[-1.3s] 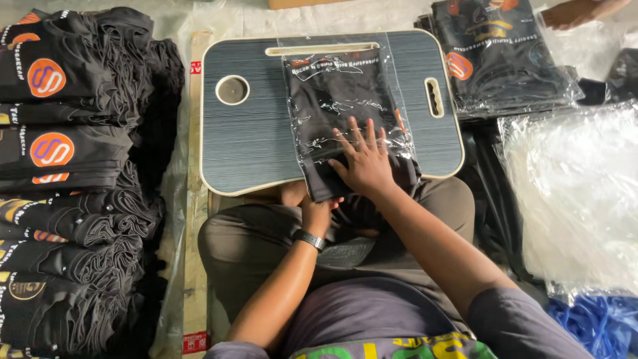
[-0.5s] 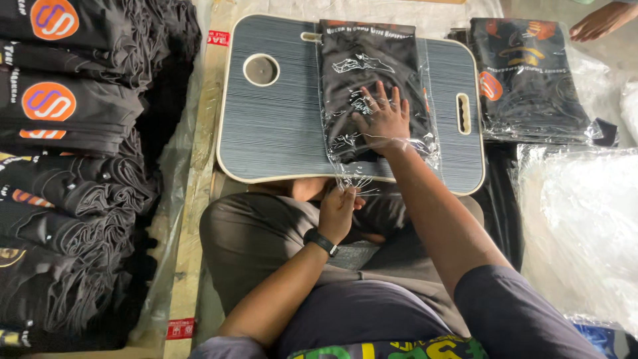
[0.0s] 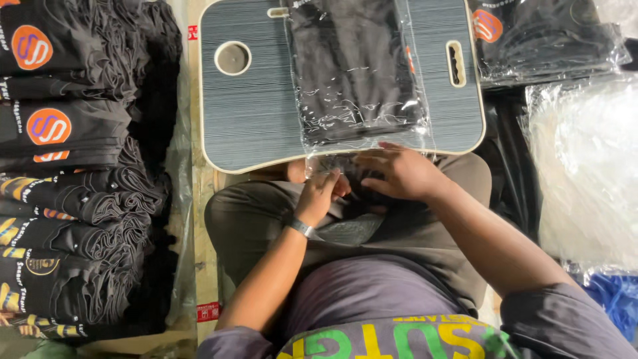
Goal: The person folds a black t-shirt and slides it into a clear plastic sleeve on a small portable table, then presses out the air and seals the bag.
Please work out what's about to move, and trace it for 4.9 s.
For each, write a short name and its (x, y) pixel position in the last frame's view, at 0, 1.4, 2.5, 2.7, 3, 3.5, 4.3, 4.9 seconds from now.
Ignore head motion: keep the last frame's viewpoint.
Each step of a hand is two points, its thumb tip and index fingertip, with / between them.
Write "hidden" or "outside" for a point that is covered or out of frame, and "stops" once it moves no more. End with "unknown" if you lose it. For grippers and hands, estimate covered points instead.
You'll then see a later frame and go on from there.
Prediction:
clear plastic sleeve: (359, 75) (359, 65) (358, 67) (358, 71) (356, 71) (357, 65) (357, 61) (353, 66)
left hand: (339, 168)/(348, 189) (305, 137)/(303, 138) (306, 138)/(303, 127) (305, 137)/(303, 126) (304, 140)/(301, 127) (361, 103)/(350, 74) (359, 69)/(341, 41) (347, 34)/(333, 10)
right hand: (360, 183)/(355, 162) (426, 122)/(425, 123) (338, 145)/(354, 124) (390, 133)/(402, 115) (396, 135)/(409, 113) (364, 102)/(377, 65) (373, 77)/(381, 47) (353, 37)/(360, 10)

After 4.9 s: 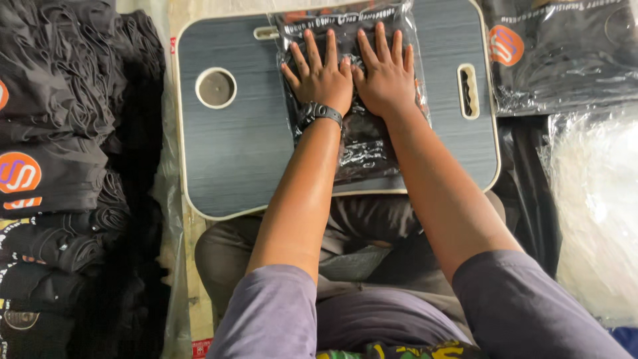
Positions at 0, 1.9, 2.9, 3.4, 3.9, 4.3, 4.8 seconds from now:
black printed t-shirt: (353, 95) hidden (567, 91) stops
clear plastic sleeve: (353, 95) hidden (567, 94) stops
clear plastic sleeve: hidden hidden hidden outside (413, 136) (369, 144) (325, 111)
left hand: (345, 59)/(330, 30) (302, 150)/(303, 141) (310, 155)/(311, 147) (310, 157)/(311, 148) (276, 162)/(291, 138) (298, 157)/(253, 124) (340, 145)/(320, 113)

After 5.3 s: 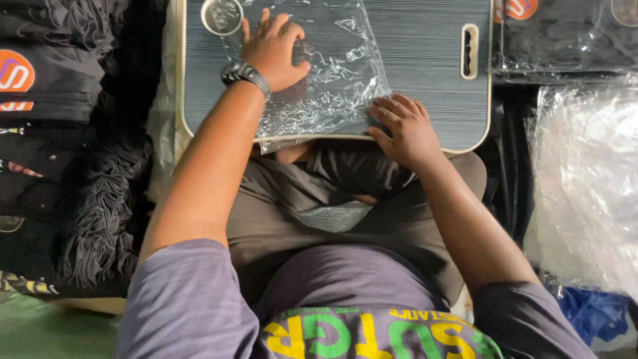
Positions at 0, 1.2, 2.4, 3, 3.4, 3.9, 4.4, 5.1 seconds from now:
clear plastic sleeve: (314, 70) (317, 69) (313, 66) (322, 77) (319, 67) (344, 59) (343, 59) (347, 55)
left hand: (303, 62)/(301, 34) (337, 68)/(307, 21) (337, 69)/(307, 22) (337, 67)/(307, 19) (335, 61)/(312, 51) (312, 122)/(319, 95) (315, 135)/(314, 90) (110, 99)/(107, 92)
right hand: (371, 128)/(370, 106) (390, 104)/(390, 86) (331, 129)/(333, 92) (333, 168)/(329, 161) (348, 136)/(351, 123) (371, 83)/(378, 40) (369, 135)/(369, 85) (399, 99)/(400, 77)

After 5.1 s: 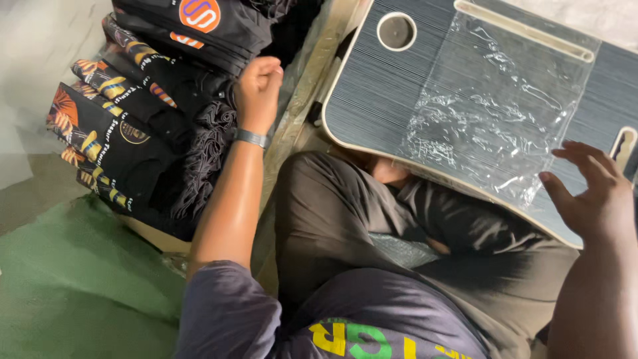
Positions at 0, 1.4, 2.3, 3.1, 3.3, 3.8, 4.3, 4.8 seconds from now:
black printed t-shirt: hidden outside (511, 255) (562, 307) (607, 315) (577, 287) (543, 278) (598, 323)
left hand: (278, 70)/(278, 63) outside (439, 257)/(472, 209) (569, 280)/(579, 258) (622, 273)/(597, 245) (567, 303)/(584, 291) (573, 323)/(552, 283) (616, 341)/(620, 337)
right hand: (544, 173)/(556, 154) (494, 137)/(503, 113) (565, 231)/(542, 222) (511, 340)/(630, 295) (558, 341)/(577, 261) (534, 285)/(549, 299) (556, 282)/(543, 291) (545, 340)/(589, 321)

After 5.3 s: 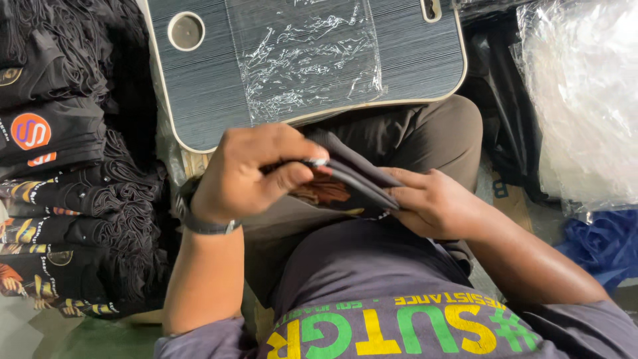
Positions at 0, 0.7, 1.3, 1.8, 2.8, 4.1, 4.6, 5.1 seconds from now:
clear plastic sleeve: (307, 55) (310, 56) (311, 47) (310, 42) (313, 41) (435, 102) (397, 29) (328, 58)
black printed t-shirt: (344, 182) (411, 134) (372, 153) (385, 156) (353, 136) (442, 117) (355, 32) (316, 94)
left hand: (309, 173)/(321, 157) (305, 131)/(294, 104) (296, 106)/(298, 104) (302, 117)/(301, 112) (295, 102)/(293, 103) (377, 253)/(333, 53) (303, 107)/(320, 65) (257, 76)/(279, 75)
right hand: (393, 204)/(376, 195) (427, 154)/(425, 147) (390, 172)/(386, 161) (400, 170)/(399, 160) (369, 166)/(364, 148) (407, 191)/(403, 151) (324, 3)/outside (304, 103)/(305, 100)

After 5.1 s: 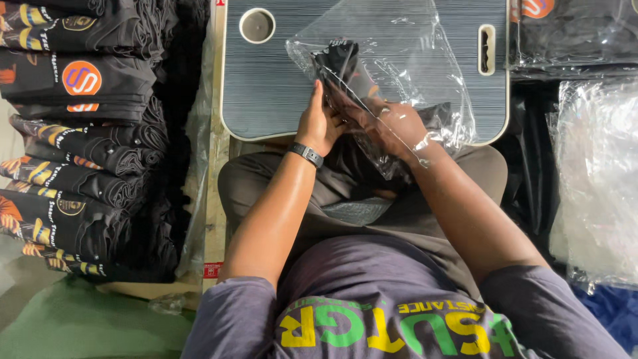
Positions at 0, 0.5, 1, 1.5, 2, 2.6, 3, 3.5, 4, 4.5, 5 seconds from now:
clear plastic sleeve: (384, 80) (376, 78) (383, 55) (387, 62) (392, 84) (394, 77) (391, 79) (391, 74) (389, 71) (386, 62) (381, 58)
black printed t-shirt: (369, 110) (372, 109) (389, 70) (383, 71) (387, 93) (388, 84) (386, 84) (389, 84) (386, 78) (382, 59) (378, 56)
left hand: (320, 80)/(334, 84) (323, 82)/(324, 87) (344, 20)/(336, 40) (330, 112)/(321, 96) (333, 134)/(327, 112) (339, 139)/(331, 116) (341, 136)/(331, 117) (338, 136)/(335, 122) (340, 135)/(338, 130) (337, 138)/(336, 127) (335, 137)/(335, 122)
right hand: (359, 115)/(358, 112) (379, 99)/(384, 92) (412, 92)/(409, 53) (378, 131)/(394, 117) (410, 157)/(417, 106) (380, 168)/(371, 124) (368, 177)/(345, 145) (416, 154)/(422, 128) (390, 172)/(381, 127) (375, 136)/(363, 90) (361, 144)/(334, 110)

